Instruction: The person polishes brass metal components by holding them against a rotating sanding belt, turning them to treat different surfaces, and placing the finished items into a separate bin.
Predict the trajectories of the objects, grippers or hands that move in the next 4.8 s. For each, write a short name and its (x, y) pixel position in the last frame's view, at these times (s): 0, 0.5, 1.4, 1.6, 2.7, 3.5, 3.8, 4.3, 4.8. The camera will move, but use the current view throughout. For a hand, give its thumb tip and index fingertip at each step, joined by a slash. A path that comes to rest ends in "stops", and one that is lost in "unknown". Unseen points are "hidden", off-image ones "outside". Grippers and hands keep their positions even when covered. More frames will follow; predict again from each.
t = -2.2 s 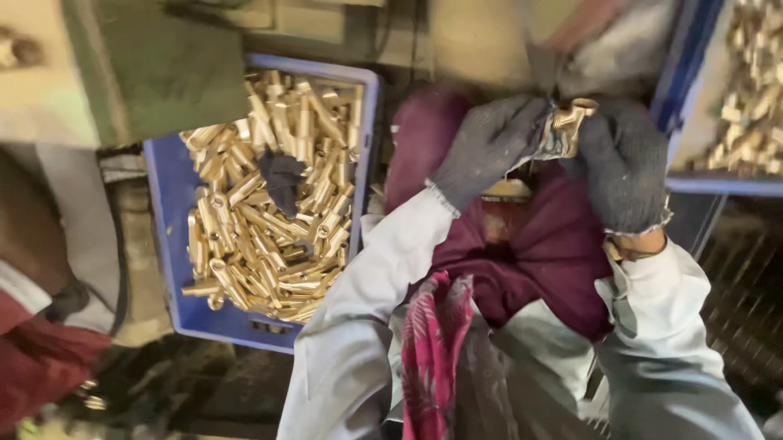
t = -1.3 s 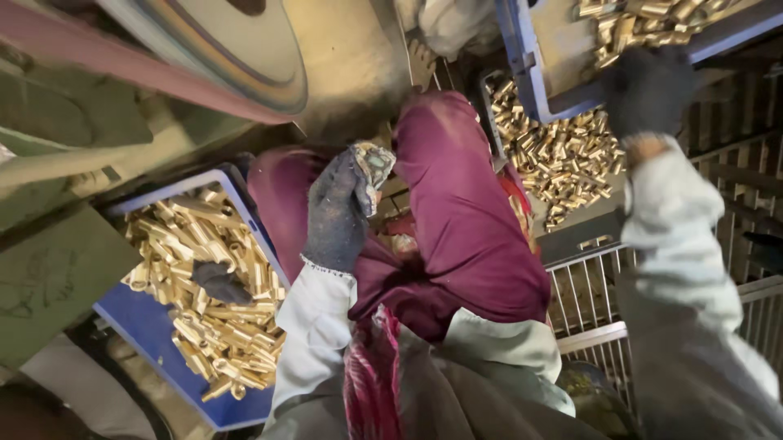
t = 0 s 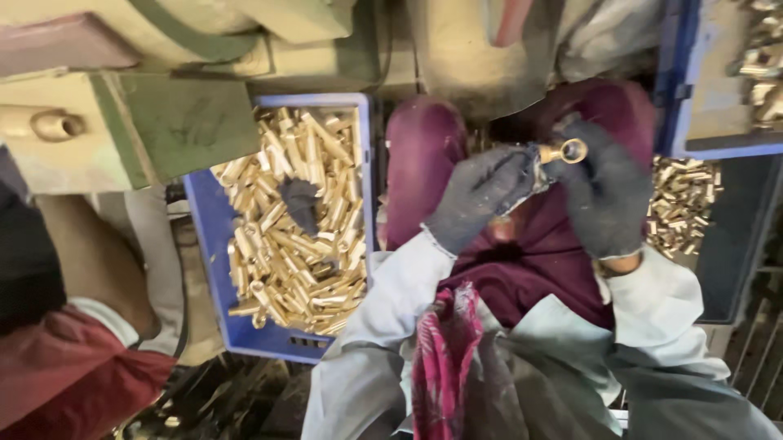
worn cloth rag: (537, 174) (512, 132) (523, 158) (521, 159) (524, 106) (528, 134) (544, 106) (538, 104) (541, 145)
brass tee fitting: (563, 152) (540, 144) (542, 138) (542, 139) (541, 97) (541, 116) (558, 80) (542, 86) (560, 118)
left hand: (510, 161)/(525, 153) (499, 146)/(520, 133) (509, 142)/(523, 144) (510, 139)/(524, 132) (507, 90)/(516, 102) (514, 104)/(527, 109) (519, 81)/(530, 78) (523, 80)/(532, 94) (523, 116)/(538, 116)
right hand: (553, 155)/(568, 132) (540, 152)/(543, 125) (546, 146)/(552, 119) (549, 143)/(551, 116) (545, 89)/(547, 64) (538, 121)/(540, 90) (561, 94)/(559, 74) (545, 79)/(540, 61) (565, 133)/(559, 97)

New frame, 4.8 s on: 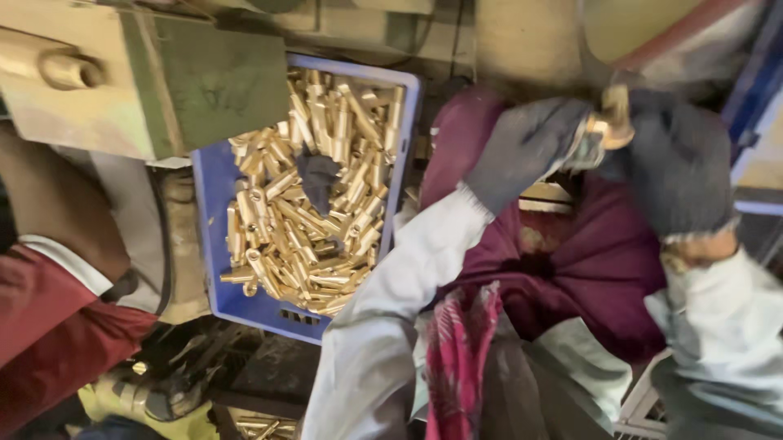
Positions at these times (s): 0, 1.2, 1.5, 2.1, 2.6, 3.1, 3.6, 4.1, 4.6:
worn cloth rag: (582, 148) (581, 101) (584, 103) (580, 138) (553, 149) (443, 157) (435, 166) (417, 165) (437, 163)
brass tee fitting: (611, 122) (596, 77) (589, 77) (607, 105) (602, 123) hidden hidden hidden hidden
left hand: (569, 116)/(583, 118) (560, 81)/(562, 103) (564, 84)/(574, 89) (553, 117)/(571, 100) (531, 121)/(543, 116) (446, 175)/(432, 157) (437, 180)/(430, 166) (420, 177)/(416, 165) (438, 179)/(430, 154)
right hand: (618, 138)/(616, 101) (614, 90)/(623, 71) (614, 77)/(619, 82) (620, 114)/(620, 83) (630, 133)/(637, 96) (676, 222)/(681, 227) outside (756, 136)/(763, 134) (710, 166)/(715, 141)

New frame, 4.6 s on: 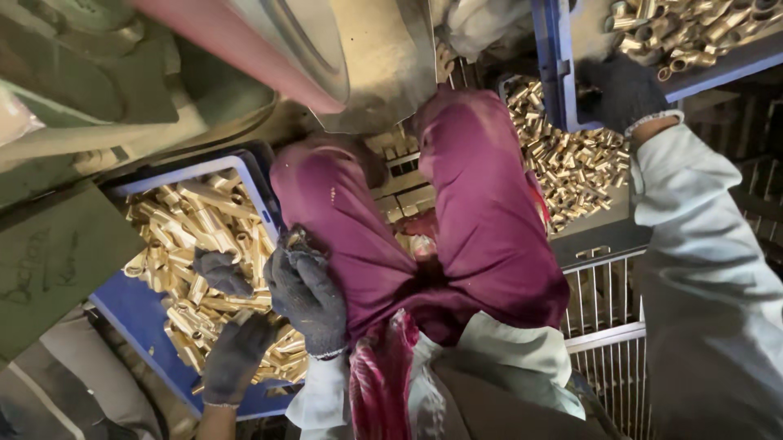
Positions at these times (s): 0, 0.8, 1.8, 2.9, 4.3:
worn cloth rag: (297, 240) (298, 229) (428, 229) (411, 122) (423, 123)
brass tee fitting: hidden hidden (458, 221) (413, 114) (428, 104)
left hand: (303, 257)/(290, 232) (300, 246)/(296, 225) (410, 238)/(429, 219) (386, 107)/(401, 100) (390, 100)/(412, 105)
right hand: (584, 99)/(580, 73) (594, 23)/outside (453, 230)/(451, 202) (414, 101)/(424, 98) (416, 129)/(413, 102)

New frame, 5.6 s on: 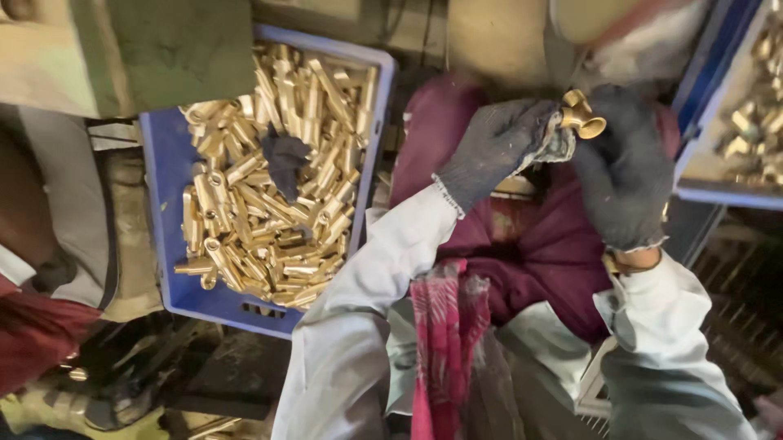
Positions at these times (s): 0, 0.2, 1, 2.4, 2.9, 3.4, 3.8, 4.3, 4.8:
worn cloth rag: (554, 142) (565, 161) (561, 116) (414, 122) (411, 140) (437, 149) (566, 186) (562, 97) (558, 100)
brass tee fitting: (580, 116) (596, 140) (593, 103) hidden hidden hidden hidden hidden hidden
brass tee fitting: hidden hidden hidden hidden hidden (759, 156) (595, 179) (587, 77) (574, 85)
left hand: (545, 115)/(558, 123) (560, 131)/(556, 152) (549, 91)/(564, 89) (404, 129)/(412, 129) (411, 153)/(407, 134) (438, 162)/(429, 144) (555, 175)/(567, 166) (546, 75)/(553, 70) (546, 74)/(550, 89)
right hand: (570, 146)/(587, 109) (593, 155)/(608, 119) (617, 91)/(608, 89) (754, 147)/(742, 145) (701, 123)/(712, 113) (749, 159)/(756, 134) (595, 179)/(607, 150) (594, 84)/(604, 60) (598, 72)/(594, 74)

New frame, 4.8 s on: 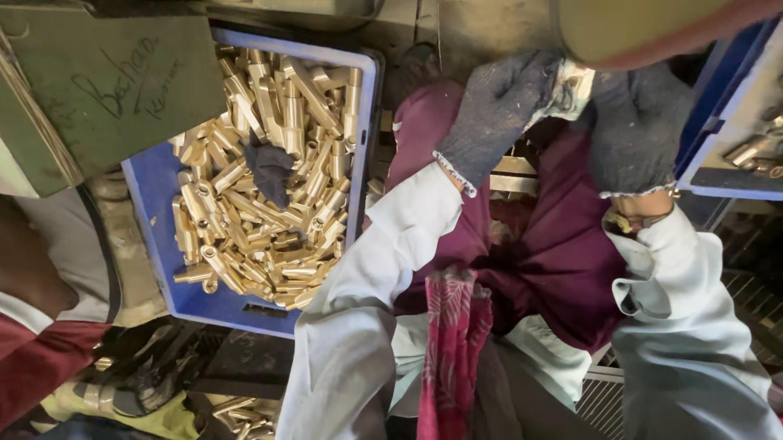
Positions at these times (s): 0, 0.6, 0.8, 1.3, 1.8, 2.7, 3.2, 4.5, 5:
worn cloth rag: (560, 95) (548, 88) (560, 103) (566, 119) (592, 114) (576, 130) (570, 169) (501, 164) (429, 139)
brass tee fitting: (577, 82) (575, 88) (593, 99) (599, 100) (615, 95) (601, 113) (611, 159) (715, 207) hidden
left hand: (546, 66)/(551, 82) (533, 64)/(541, 80) (543, 77)/(557, 89) (550, 93)/(562, 96) (579, 70)/(572, 89) (562, 100)/(573, 110) (556, 149)/(572, 141) (478, 157)/(494, 151) (428, 151)/(423, 135)
right hand: (605, 72)/(601, 71) (574, 110)/(583, 73) (588, 122)/(603, 88) (603, 125)/(613, 91) (601, 107)/(619, 77) (594, 143)/(600, 125) (605, 202)/(648, 137) (733, 217)/(710, 210) outside/(775, 157)

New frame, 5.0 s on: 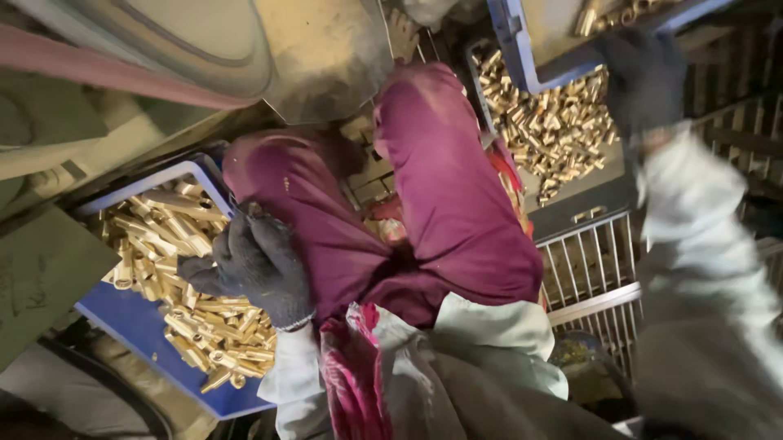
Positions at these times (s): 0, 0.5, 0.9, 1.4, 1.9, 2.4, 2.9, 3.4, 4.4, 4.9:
worn cloth rag: (254, 211) (257, 214) (366, 191) (384, 130) (382, 106) (379, 99) (388, 125) (377, 107) (400, 87) (403, 154)
brass tee fitting: hidden hidden (490, 158) (394, 126) (380, 89) (398, 81) (394, 122) (375, 92) (398, 78) (408, 125)
left hand: (255, 223)/(249, 210) (276, 229)/(237, 222) (370, 215)/(372, 192) (362, 133)/(373, 128) (346, 90)/(365, 92) (348, 83)/(371, 83) (363, 114)/(384, 112) (344, 82)/(370, 84) (376, 73)/(392, 72) (373, 132)/(396, 136)
right hand: (624, 63)/(604, 54) (596, 14)/outside (479, 179)/(477, 143) (400, 138)/(384, 113) (387, 99)/(390, 86) (402, 99)/(404, 66) (390, 144)/(381, 119) (364, 113)/(354, 92) (377, 99)/(374, 60) (407, 142)/(417, 112)

